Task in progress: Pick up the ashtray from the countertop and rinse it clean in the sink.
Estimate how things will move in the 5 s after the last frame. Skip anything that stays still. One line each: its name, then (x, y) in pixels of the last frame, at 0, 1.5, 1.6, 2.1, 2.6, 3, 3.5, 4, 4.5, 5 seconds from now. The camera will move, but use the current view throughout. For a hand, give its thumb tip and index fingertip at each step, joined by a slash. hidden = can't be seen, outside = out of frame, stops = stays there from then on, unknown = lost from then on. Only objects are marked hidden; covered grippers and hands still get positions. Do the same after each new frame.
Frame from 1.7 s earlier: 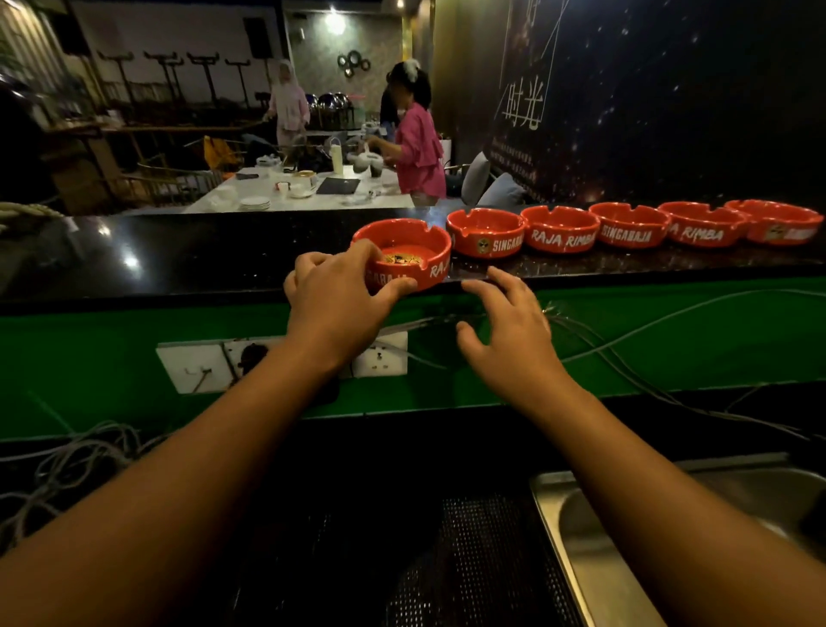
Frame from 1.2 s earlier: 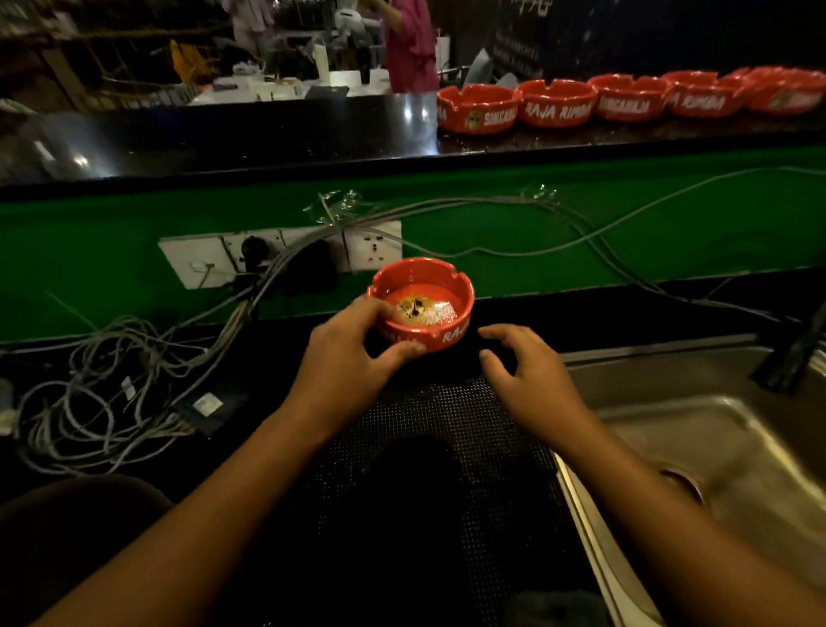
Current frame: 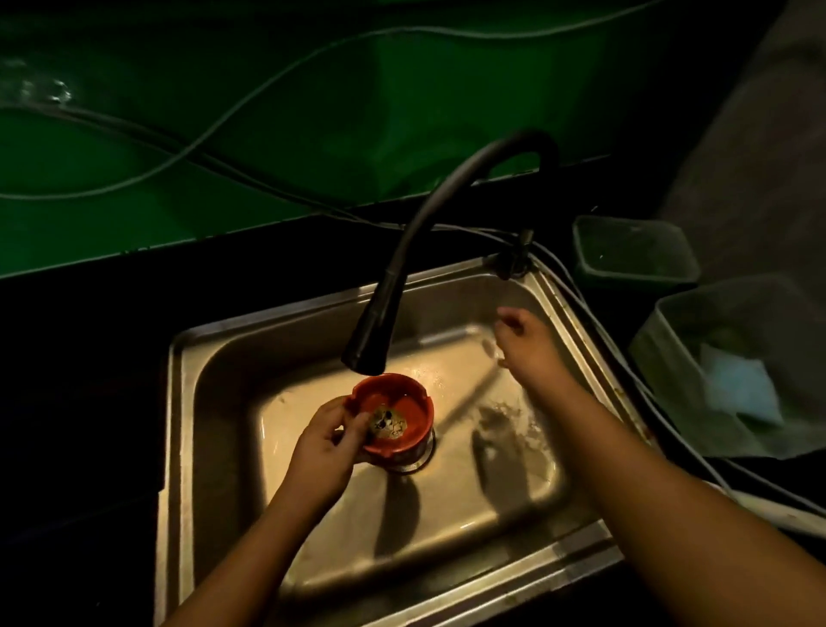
red ashtray with white lettering: (392, 414) (371, 446) (376, 438) (359, 437) (358, 431) (348, 435) (355, 423) (340, 450) (362, 454) (358, 436)
left hand: (369, 410)/(375, 408) (347, 445)/(352, 421) (337, 446)/(349, 432) (327, 400)/(355, 404) (346, 360)/(359, 395) (315, 399)/(345, 416) (323, 409)/(361, 426) (318, 433)/(331, 419) (311, 437)/(328, 438) (338, 404)/(347, 384)
right hand: (494, 324)/(492, 312) (391, 436)/(388, 414) (395, 429)/(391, 405) (383, 430)/(364, 395) (373, 412)/(338, 468) (362, 408)/(348, 423) (331, 441)/(344, 420) (360, 442)/(356, 426) (384, 444)/(377, 417) (353, 428)/(342, 411)

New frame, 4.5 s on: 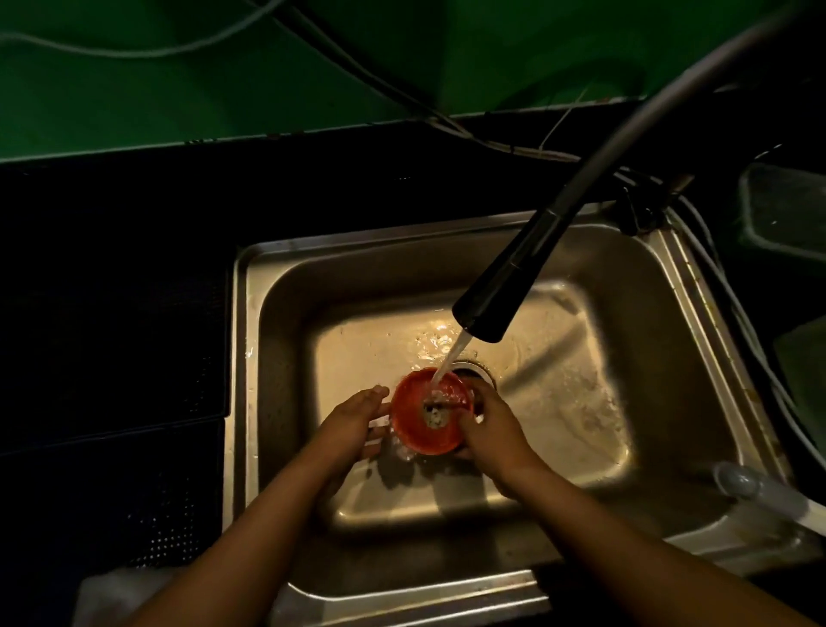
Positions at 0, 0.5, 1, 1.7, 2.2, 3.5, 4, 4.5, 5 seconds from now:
red ashtray with white lettering: (432, 411) (439, 396) (436, 402) (424, 375) (416, 396) (427, 411) (408, 387) (425, 396) (420, 389)
left hand: (380, 385)/(396, 386) (425, 360)/(433, 337) (426, 324)/(427, 367) (444, 395)/(441, 382) (337, 386)/(359, 387) (402, 333)/(426, 382) (420, 363)/(421, 366) (383, 376)/(386, 369) (373, 349)/(428, 371)
right hand: (458, 404)/(453, 374) (430, 385)/(419, 363) (481, 378)/(438, 432) (457, 347)/(416, 366) (427, 401)/(425, 363) (461, 369)/(416, 396) (431, 374)/(406, 383) (431, 392)/(429, 369) (421, 416)/(410, 362)

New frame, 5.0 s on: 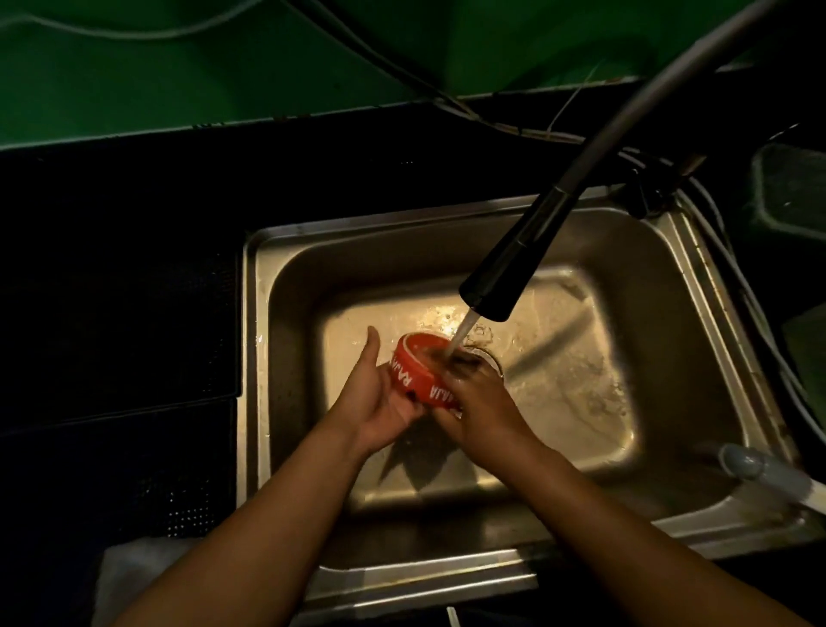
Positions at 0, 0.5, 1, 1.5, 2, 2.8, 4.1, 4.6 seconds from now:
red ashtray with white lettering: (427, 370) (405, 393) (290, 405) (31, 322) (27, 301) (26, 314) stops
red ashtray with white lettering: hidden hidden hidden hidden hidden hidden (211, 358) (438, 378)
left hand: (381, 332)/(435, 354) (415, 361)/(410, 360) (256, 384)/(284, 379) (28, 356)/(31, 333) (54, 337)/(50, 299) outside (182, 371)/(199, 335) (419, 343)/(430, 335)
right hand: (428, 398)/(417, 344) (479, 394)/(466, 399) (372, 425)/(358, 433) (143, 407)/(140, 348) (131, 394)/(146, 343) unknown

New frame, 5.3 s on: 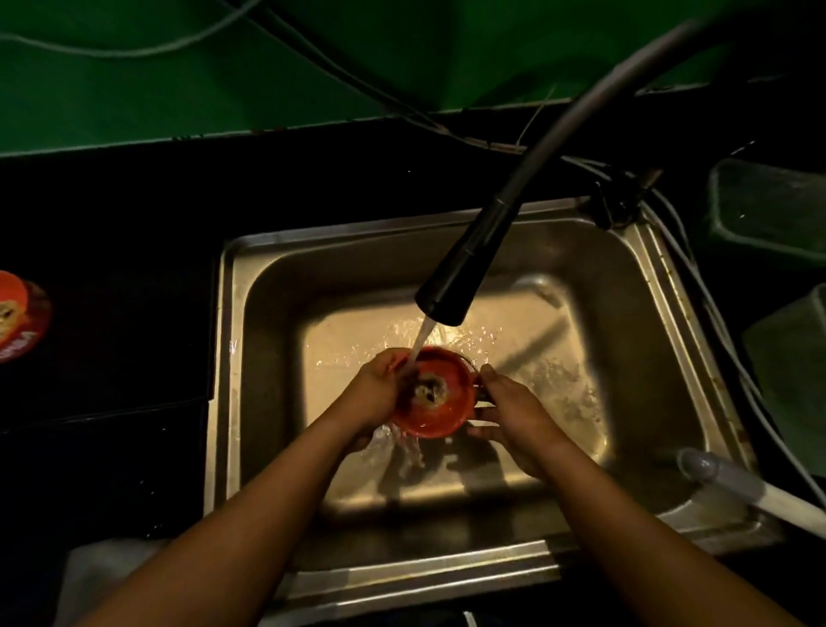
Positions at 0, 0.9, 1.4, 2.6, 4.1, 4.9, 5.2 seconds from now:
red ashtray with white lettering: (432, 392) (432, 389) (405, 373) (412, 393) (369, 382) (435, 396) (425, 414)
left hand: (414, 364)/(424, 358) (438, 344)/(439, 325) (386, 337)/(402, 353) (362, 379)/(382, 380) (332, 343)/(365, 357) (331, 398)/(344, 399) (344, 380)/(370, 395)
right hand: (480, 366)/(458, 378) (426, 371)/(409, 369) (458, 351)/(414, 376) (422, 382)/(417, 369) (391, 345)/(380, 359) (437, 394)/(434, 373) (428, 401)/(421, 382)

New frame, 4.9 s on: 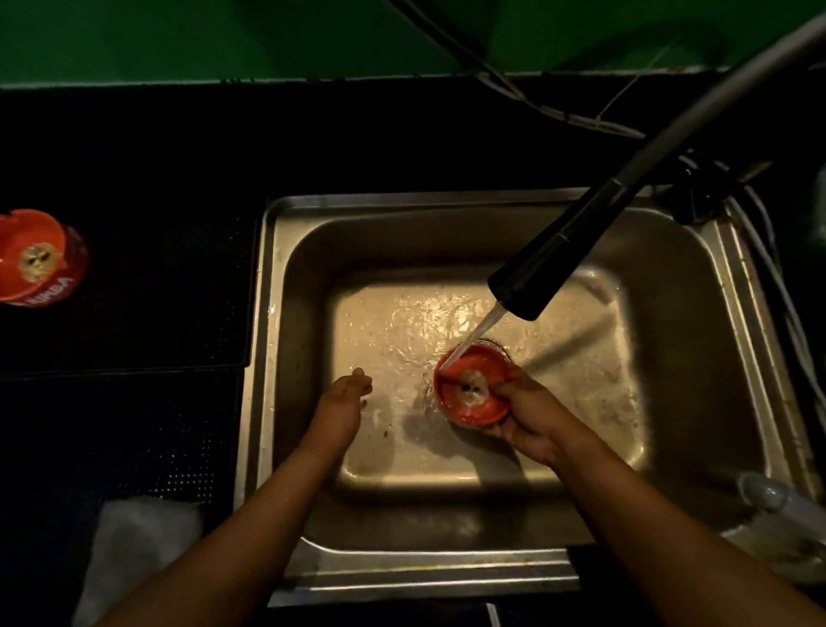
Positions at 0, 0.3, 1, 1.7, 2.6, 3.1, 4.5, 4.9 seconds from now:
red ashtray with white lettering: (474, 385) (461, 403) (471, 379) (403, 360) (459, 381) (442, 366) (411, 427) (222, 408)
left hand: (364, 376)/(376, 378) (380, 359)/(404, 377) (451, 324)/(467, 309) (361, 318)/(397, 332) (373, 353)/(389, 355) (417, 335)/(453, 355) (397, 385)/(406, 406) (187, 358)/(233, 366)
right hand: (477, 383)/(474, 362) (466, 390)/(459, 369) (468, 376)/(455, 364) (434, 335)/(407, 351) (456, 371)/(454, 355) (444, 377)/(432, 323) (429, 405)/(417, 416) (365, 382)/(345, 399)

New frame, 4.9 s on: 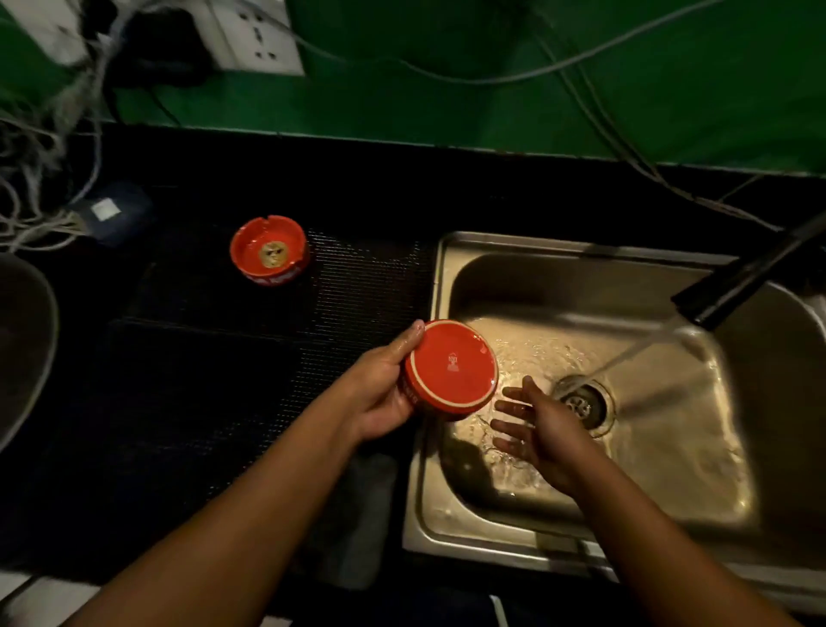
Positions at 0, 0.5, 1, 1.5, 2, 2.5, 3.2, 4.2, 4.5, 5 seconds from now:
red ashtray with white lettering: (450, 368) (337, 256) stops
red ashtray with white lettering: hidden hidden hidden outside outside outside (541, 301) (591, 378) (588, 391) (637, 389)
left hand: (426, 328)/(449, 342) (353, 271)/(347, 249) (348, 284)/(355, 263) (440, 147)/(448, 122) outside outside (512, 356)/(510, 305) (537, 363)/(550, 375) (556, 356)/(577, 384) (640, 346)/(649, 340)
right hand: (523, 381)/(497, 395) (377, 361)/(383, 328) (359, 342)/(377, 323) (385, 288)/(398, 279) outside outside (601, 300)/(559, 291) (596, 375)/(585, 367) (602, 395)/(585, 358) (603, 387)/(588, 391)

